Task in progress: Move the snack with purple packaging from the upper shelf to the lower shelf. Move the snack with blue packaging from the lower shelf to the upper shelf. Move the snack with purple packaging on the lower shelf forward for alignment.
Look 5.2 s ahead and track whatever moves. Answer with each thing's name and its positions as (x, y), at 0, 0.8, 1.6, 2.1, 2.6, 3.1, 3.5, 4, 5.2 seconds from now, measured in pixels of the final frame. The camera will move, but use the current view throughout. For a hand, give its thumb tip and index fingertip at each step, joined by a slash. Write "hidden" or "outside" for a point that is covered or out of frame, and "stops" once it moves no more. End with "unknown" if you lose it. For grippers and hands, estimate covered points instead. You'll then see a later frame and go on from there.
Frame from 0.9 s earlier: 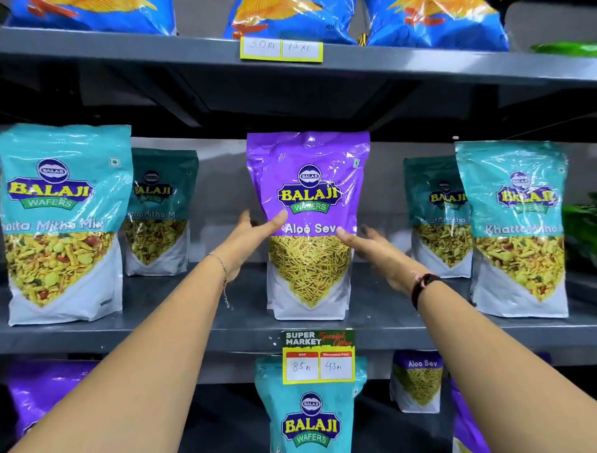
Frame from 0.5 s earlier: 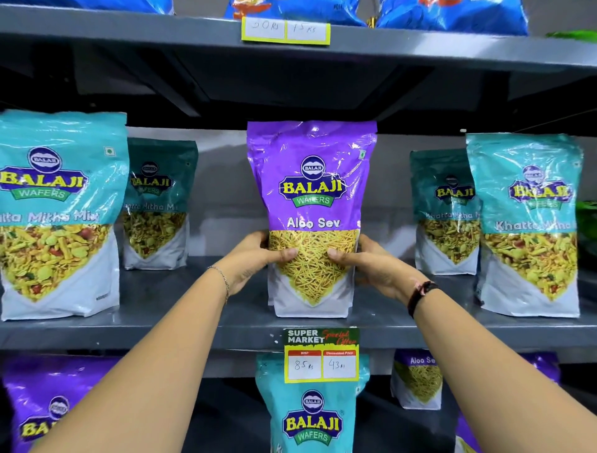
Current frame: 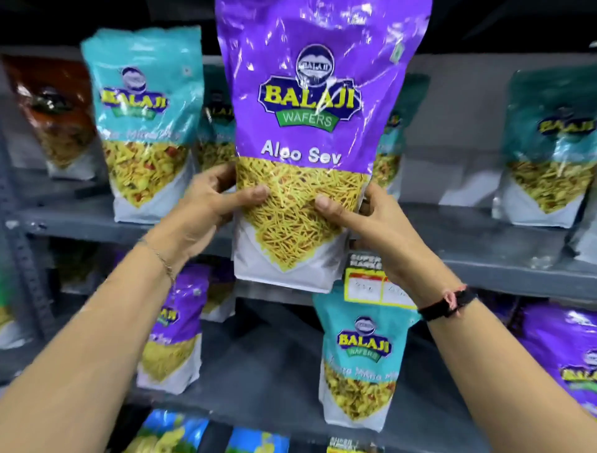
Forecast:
purple Balaji Aloo Sev pouch: (304, 140) (248, 327) (261, 331) stops
teal-blue Balaji Khatta Mitha Mix pouch: (362, 360) (362, 360) (362, 360) (362, 360) (368, 371) (386, 325) (419, 178) (406, 111) (378, 225)
left hand: (268, 198)/(273, 178) (239, 378)/(230, 353) (246, 361)/(223, 336) (349, 390)/(322, 337) (354, 425)/(338, 375) (348, 402)/(343, 342) (375, 264)/(351, 209) (370, 160)/(354, 138) (256, 361)/(223, 325)
right hand: (313, 201)/(324, 188) (255, 375)/(268, 340) (274, 383)/(297, 340) (365, 393)/(400, 349) (373, 432)/(382, 393) (388, 413)/(408, 367) (424, 262)/(443, 225) (419, 159)/(426, 140) (278, 375)/(297, 335)

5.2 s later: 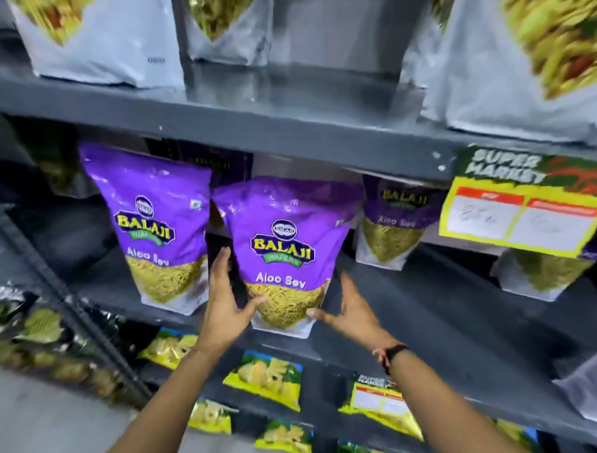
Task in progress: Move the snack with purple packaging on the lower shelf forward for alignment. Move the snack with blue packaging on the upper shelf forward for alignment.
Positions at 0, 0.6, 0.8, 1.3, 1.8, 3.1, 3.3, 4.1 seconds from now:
purple Balaji Aloo Sev pouch: (283, 256) (335, 263) (378, 275) (411, 292) (406, 290) (480, 319) stops
teal-blue Balaji Khatta Mitha Mix pouch: (527, 61) (527, 61) (527, 61) (527, 61) (527, 61) (527, 61) (527, 61) outside
left hand: (277, 295)/(234, 247) (317, 318)/(304, 285) (355, 328)/(338, 294) (390, 347)/(367, 298) (366, 352)/(361, 312) (361, 208)/(334, 160) (521, 28)/outside (508, 109)/(478, 18)
right hand: (304, 312)/(328, 264) (343, 320)/(354, 288) (384, 331)/(393, 299) (415, 347)/(426, 304) (407, 364)/(417, 325) outside outside (590, 123)/outside

